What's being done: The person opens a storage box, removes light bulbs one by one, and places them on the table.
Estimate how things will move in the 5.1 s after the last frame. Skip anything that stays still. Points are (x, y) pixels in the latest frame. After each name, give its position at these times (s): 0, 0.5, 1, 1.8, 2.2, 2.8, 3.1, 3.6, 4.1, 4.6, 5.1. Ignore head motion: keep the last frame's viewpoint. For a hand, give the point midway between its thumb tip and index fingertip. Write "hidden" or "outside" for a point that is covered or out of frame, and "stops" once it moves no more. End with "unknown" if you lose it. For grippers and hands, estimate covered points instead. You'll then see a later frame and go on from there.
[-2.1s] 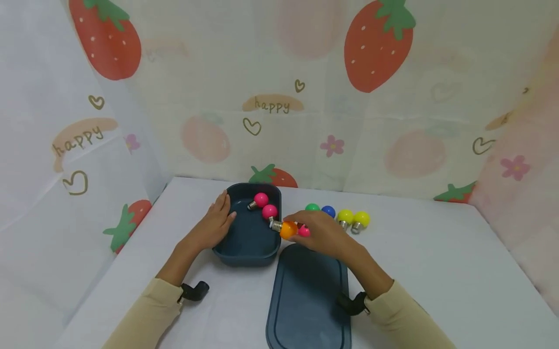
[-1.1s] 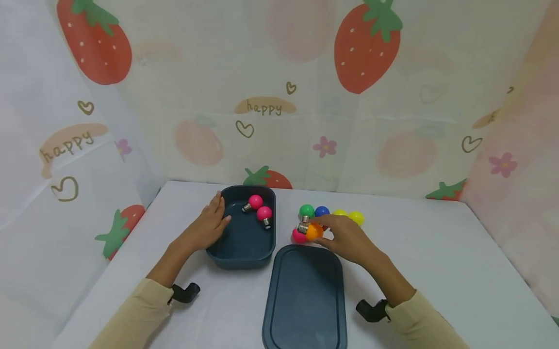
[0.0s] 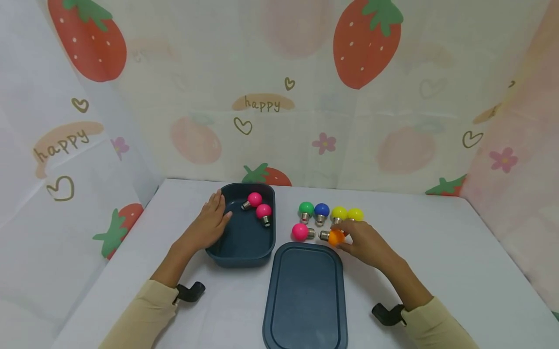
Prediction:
right hand: (326, 235) (328, 236) (327, 236) (327, 233) (324, 225) (303, 212) (288, 208) (271, 204) (258, 207) (254, 210) (255, 214)

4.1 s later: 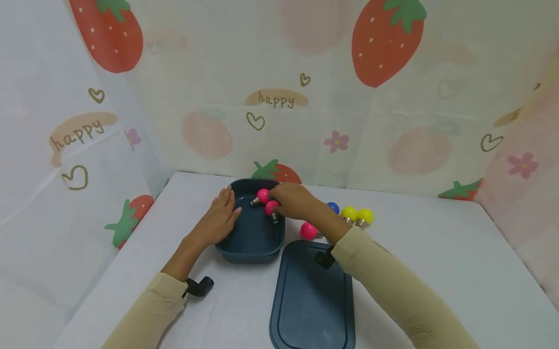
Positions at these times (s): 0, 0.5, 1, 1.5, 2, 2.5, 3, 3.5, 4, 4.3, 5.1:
pink light bulb: (273, 209) (271, 210) (267, 212) (264, 214) (265, 209) (275, 207) (286, 207) (304, 208) (324, 214) (338, 217) (358, 226)
right hand: (268, 204) (263, 207) (264, 211) (259, 211) (258, 207) (267, 204) (279, 203) (296, 203) (314, 209) (328, 212) (348, 220)

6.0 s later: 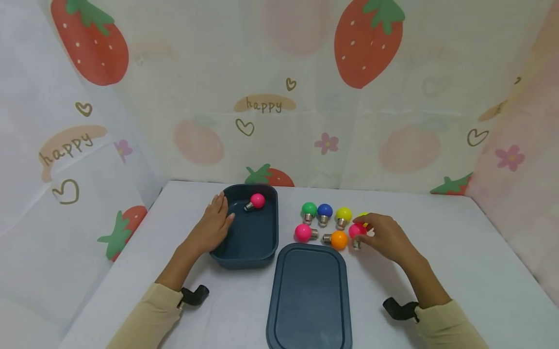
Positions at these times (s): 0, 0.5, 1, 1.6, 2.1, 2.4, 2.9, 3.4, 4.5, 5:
right hand: (347, 227) (345, 230) (344, 231) (345, 229) (344, 224) (340, 226) (331, 228) (314, 222) (268, 199) (253, 200)

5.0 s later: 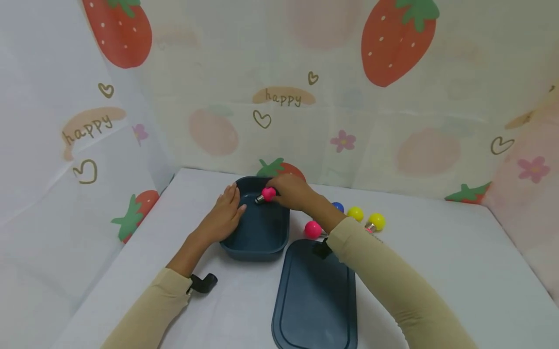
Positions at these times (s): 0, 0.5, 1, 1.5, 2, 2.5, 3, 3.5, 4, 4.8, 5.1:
pink light bulb: (267, 195) (265, 195) (265, 198) (265, 201) (263, 199) (265, 200) (272, 202) (281, 205) (288, 210) (317, 218) (327, 220)
right hand: (265, 194) (261, 194) (263, 198) (264, 199) (261, 197) (262, 199) (268, 201) (276, 206) (283, 211) (311, 217) (321, 220)

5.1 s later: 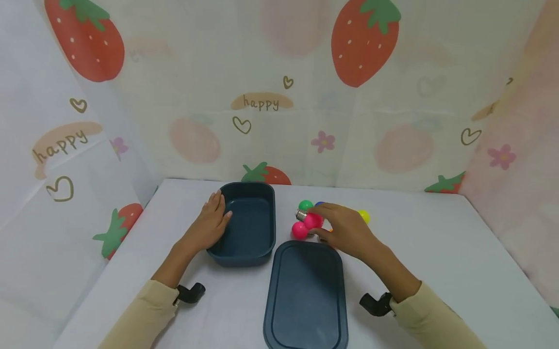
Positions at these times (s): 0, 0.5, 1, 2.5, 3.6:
pink light bulb: (311, 220) (330, 225) (343, 231) (370, 240) (371, 244)
right hand: (305, 220) (323, 225) (335, 231) (360, 238) (362, 240)

